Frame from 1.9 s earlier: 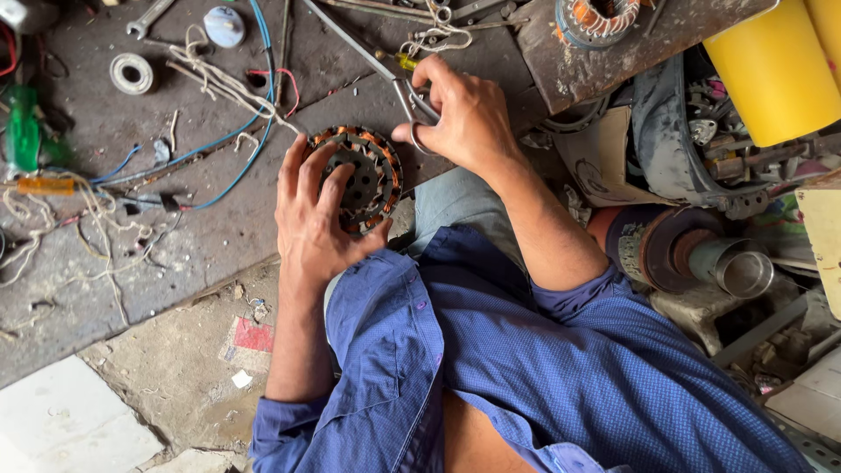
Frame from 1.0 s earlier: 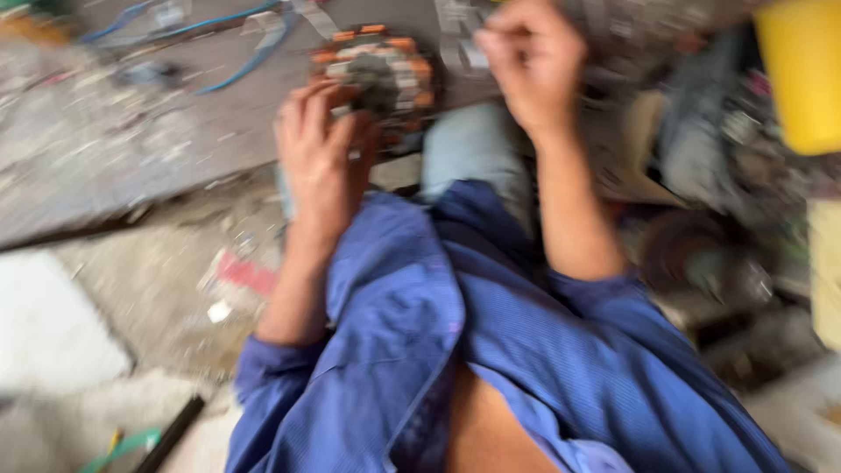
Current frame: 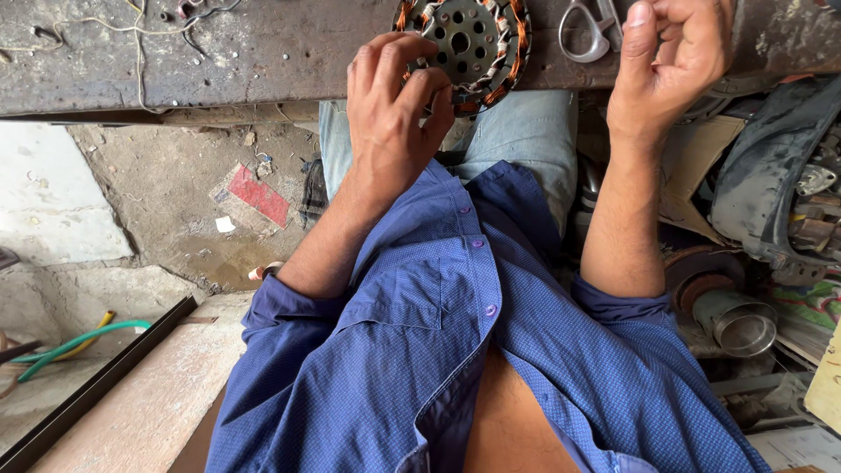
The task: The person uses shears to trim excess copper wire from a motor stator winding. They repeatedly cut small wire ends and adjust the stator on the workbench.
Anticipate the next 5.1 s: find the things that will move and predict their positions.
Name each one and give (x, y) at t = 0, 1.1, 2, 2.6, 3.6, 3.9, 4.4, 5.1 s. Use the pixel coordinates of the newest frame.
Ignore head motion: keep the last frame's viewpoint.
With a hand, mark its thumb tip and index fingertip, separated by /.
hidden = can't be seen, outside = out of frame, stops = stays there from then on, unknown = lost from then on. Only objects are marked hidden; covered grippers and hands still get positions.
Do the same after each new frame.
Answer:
left hand: (445, 89)/(442, 77) (447, 86)/(439, 74) (421, 39)/(413, 26) (424, 31)/(415, 20) unknown
right hand: (642, 5)/(648, 16) (642, 7)/(642, 22) outside/(637, 16) (602, 5)/(626, 19) (606, 4)/(625, 23) outside/(623, 21) outside/(628, 16) (598, 5)/(621, 19)

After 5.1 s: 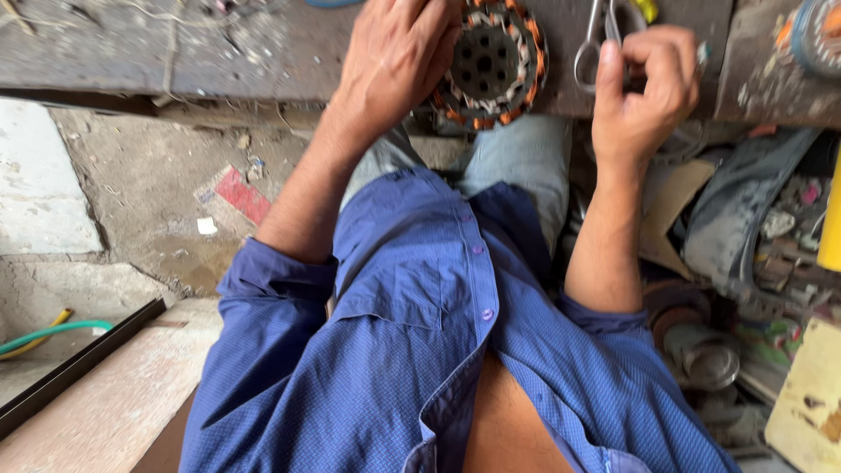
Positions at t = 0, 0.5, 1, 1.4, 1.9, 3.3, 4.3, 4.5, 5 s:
large steel shears: (603, 21) (603, 21) (568, 77) (508, 173) (430, 191) (486, 158) (482, 151) (488, 159) (494, 167)
flat round stator with copper windings: (484, 64) (474, 75) (476, 74) (467, 79) (468, 78) (497, 53) (497, 46) (496, 51) (503, 53)
left hand: (450, 32)/(447, 19) (445, 43)/(435, 28) (434, 22)/(419, 16) (429, 60)/(429, 46) (423, 44)/(424, 22) (473, 131)/outside (474, 132)/outside (474, 130)/outside (478, 137)/outside
right hand: (606, 39)/(624, 53) (584, 76)/(621, 42) (628, 123)/(647, 106) (561, 229)/(556, 194) (586, 234)/(517, 218) (624, 221)/(550, 200) (628, 204)/(550, 208) (629, 205)/(548, 211) (612, 217)/(533, 204)

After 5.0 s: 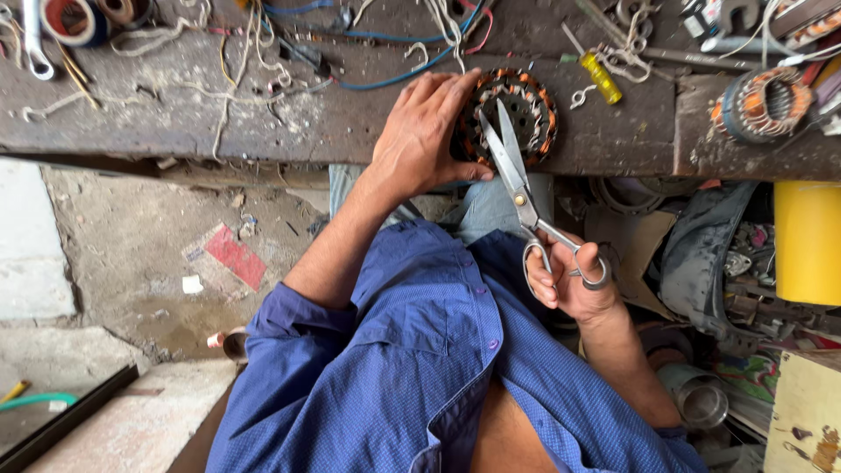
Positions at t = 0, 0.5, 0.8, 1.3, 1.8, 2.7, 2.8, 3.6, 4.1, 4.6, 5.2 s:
large steel shears: (520, 200) (519, 205) (517, 204) (528, 193) (543, 202) (506, 200) (504, 199) (480, 166) (504, 188) (569, 179) (637, 42)
left hand: (485, 184)/(473, 67) (482, 185)/(468, 67) (483, 183)/(471, 70) (466, 127)/(471, 112) (469, 102)/(466, 91) (465, 103)/(460, 96) (467, 107)/(463, 98) (471, 111)/(468, 98) (425, 80)/(415, 60) (467, 110)/(463, 100) (454, 112)/(462, 96)
right hand: (602, 248)/(532, 240) (606, 250)/(533, 241) (602, 251)/(536, 246) (590, 257)/(530, 245) (594, 271)/(537, 252) (585, 252)/(509, 249) (585, 247)/(511, 248) (541, 220)/(483, 228) (561, 246)/(501, 243) (610, 254)/(548, 223) (663, 130)/(618, 106)

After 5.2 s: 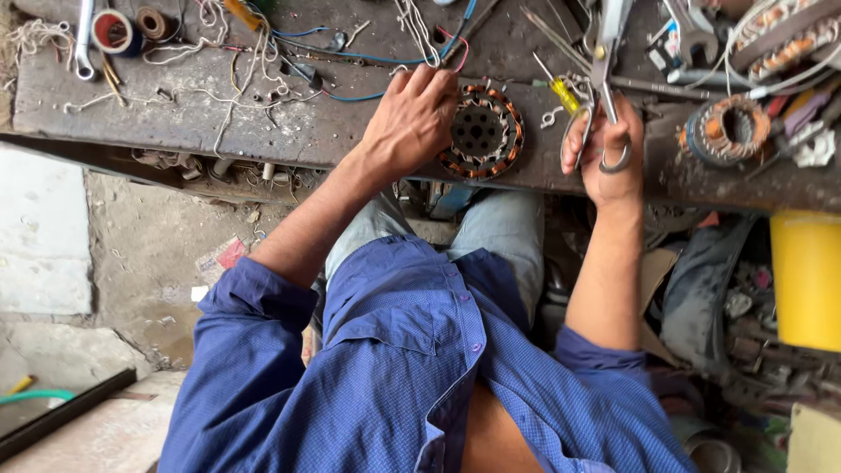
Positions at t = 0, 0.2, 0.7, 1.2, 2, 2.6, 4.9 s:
large steel shears: (602, 54) (610, 52) (613, 45) (612, 66) (606, 86) (609, 96) (613, 130)
left hand: (441, 119)/(448, 104) (442, 128)/(444, 109) (448, 124)/(452, 112) (452, 109)/(450, 100) (455, 100)/(451, 92) (455, 109)/(450, 101) unknown
right hand: (626, 131)/(592, 115) (631, 136)/(594, 118) (642, 121)/(596, 110) (644, 120)/(598, 116) (630, 126)/(597, 116) (636, 124)/(599, 115) (645, 131)/(605, 110)

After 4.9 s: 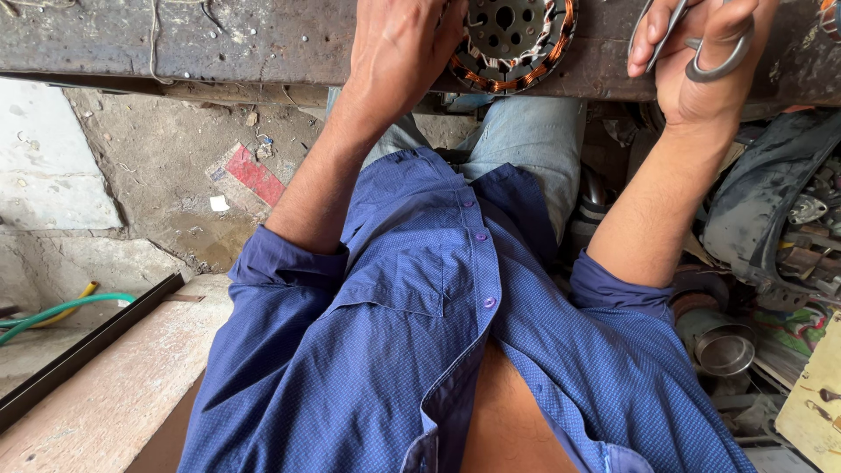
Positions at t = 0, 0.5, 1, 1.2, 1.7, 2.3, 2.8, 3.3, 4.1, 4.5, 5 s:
large steel shears: (696, 24) (700, 20) (705, 8) outside outside outside outside outside outside outside outside
flat round stator with copper windings: hidden hidden hidden (504, 21) (490, 24) (487, 26) (485, 30) (485, 32) (493, 23) stops
right hand: (750, 28)/outside (755, 26)/outside (757, 19)/outside (750, 19)/(688, 1) (747, 19)/(682, 1) (731, 19)/(671, 4) (716, 27)/(668, 8) (715, 30)/(669, 7) (724, 23)/(673, 3) stops

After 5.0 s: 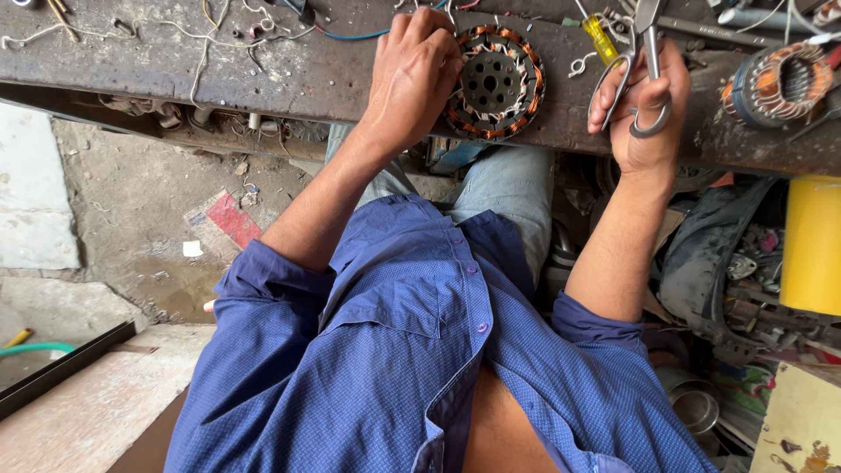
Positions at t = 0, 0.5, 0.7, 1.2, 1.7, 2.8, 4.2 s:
large steel shears: (645, 16) (632, 55) (576, 117) (516, 165) (514, 161) (531, 154) (512, 173)
flat round stator with copper windings: (489, 83) (493, 82) (495, 84) (504, 78) (506, 75) (500, 77) (504, 85)
left hand: (453, 64)/(449, 55) (454, 68)/(451, 56) (461, 44)/(455, 35) (467, 73)/(467, 50) (471, 38)/(467, 34) (479, 143)/(478, 12) (479, 161)/(482, 22)
right hand: (666, 89)/(628, 76) (628, 149)/(614, 102) (603, 205)/(572, 166) (585, 226)/(527, 216) (572, 230)/(523, 218) (571, 235)/(535, 209) (591, 229)/(537, 230)

